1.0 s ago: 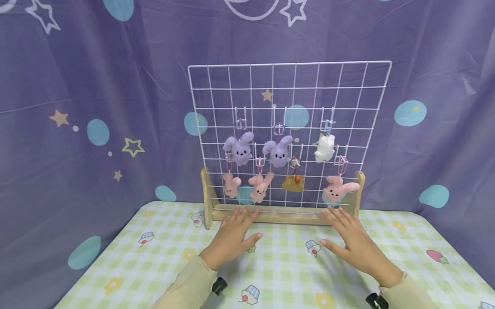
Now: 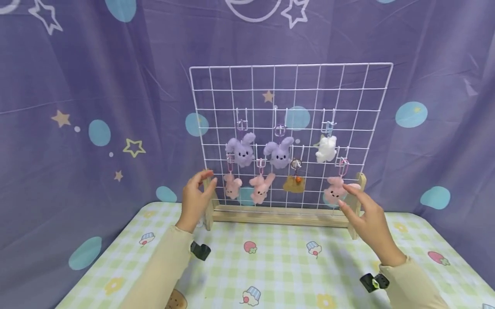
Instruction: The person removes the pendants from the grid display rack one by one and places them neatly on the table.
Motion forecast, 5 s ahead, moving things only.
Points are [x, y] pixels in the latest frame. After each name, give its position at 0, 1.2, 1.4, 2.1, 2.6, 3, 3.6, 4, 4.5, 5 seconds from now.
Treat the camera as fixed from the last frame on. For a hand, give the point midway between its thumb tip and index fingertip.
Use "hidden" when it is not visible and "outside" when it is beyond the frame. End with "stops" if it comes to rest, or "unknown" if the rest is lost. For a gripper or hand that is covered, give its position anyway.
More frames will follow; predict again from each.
pink plush bunny keychain: [336, 191] [336, 191] [336, 191] [336, 191] [337, 191] [348, 193] [344, 196] [339, 205] [322, 226] [316, 257]
left hand: [206, 176] [198, 134] unknown
right hand: [334, 194] [341, 164] [340, 165] [341, 166] [338, 165] [342, 162] [343, 163] [337, 173] [322, 198] [316, 232]

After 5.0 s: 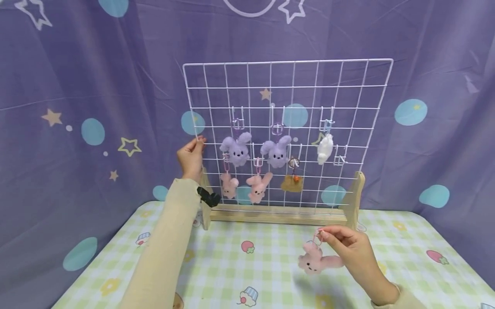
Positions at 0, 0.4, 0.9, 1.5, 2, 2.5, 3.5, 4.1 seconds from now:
pink plush bunny keychain: [312, 260] [310, 278] [314, 269] [314, 263] [313, 262] [310, 259] stops
right hand: [313, 234] [311, 249] [314, 241] [315, 227] [313, 233] [314, 219] [324, 132] [322, 127]

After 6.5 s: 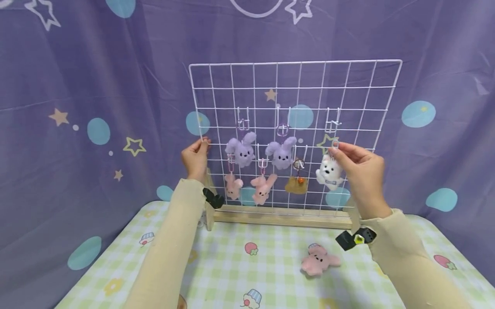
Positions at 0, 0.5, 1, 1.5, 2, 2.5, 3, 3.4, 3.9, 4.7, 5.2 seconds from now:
white plush bear keychain: [330, 173] [315, 203] [300, 236] [291, 267] [289, 272] [290, 267] [287, 258] stops
right hand: [324, 147] [307, 181] [288, 217] [276, 246] [274, 251] [276, 243] [277, 240] [278, 233] [285, 202] [297, 169] [295, 167]

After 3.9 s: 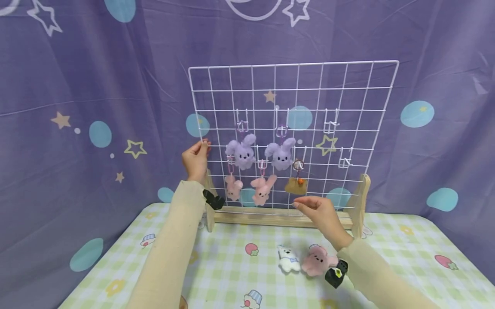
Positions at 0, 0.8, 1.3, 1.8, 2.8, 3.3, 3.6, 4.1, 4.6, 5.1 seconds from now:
brown plush capybara keychain: [296, 186] [296, 186] [297, 185] [296, 186] [296, 188] [297, 196] [293, 206] [278, 224] [258, 245] [249, 250]
right hand: [285, 203] [297, 170] [295, 167] [295, 166] [295, 168] [295, 173] [288, 181] [273, 201] [252, 225] [241, 232]

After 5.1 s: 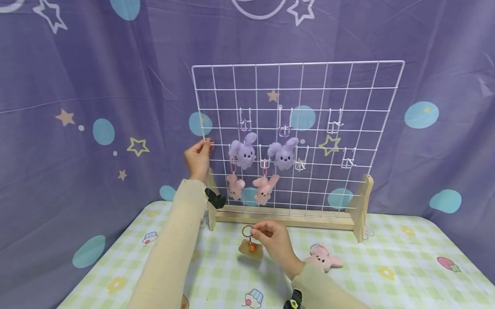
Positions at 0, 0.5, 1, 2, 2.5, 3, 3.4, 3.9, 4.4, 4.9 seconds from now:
brown plush capybara keychain: [251, 249] [248, 260] [263, 258] [267, 255] [267, 251] stops
right hand: [243, 231] [245, 239] [254, 236] [263, 231] [263, 234] [271, 218] [273, 182] [280, 144] [283, 133] [280, 131]

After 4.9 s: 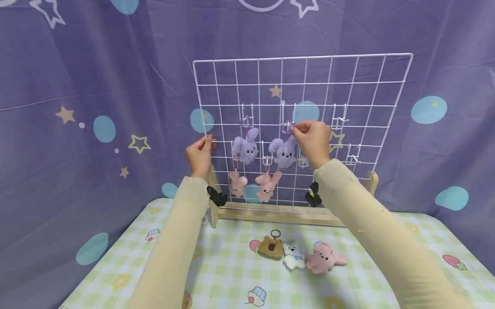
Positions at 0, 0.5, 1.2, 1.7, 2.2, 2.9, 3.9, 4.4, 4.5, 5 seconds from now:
purple plush bunny keychain: [284, 154] [284, 153] [284, 154] [286, 168] [284, 199] [295, 250] [339, 297] [364, 303] [370, 304] [370, 305]
right hand: [283, 127] [282, 127] [284, 125] [285, 140] [283, 172] [295, 224] [341, 275] [366, 298] [378, 304] outside

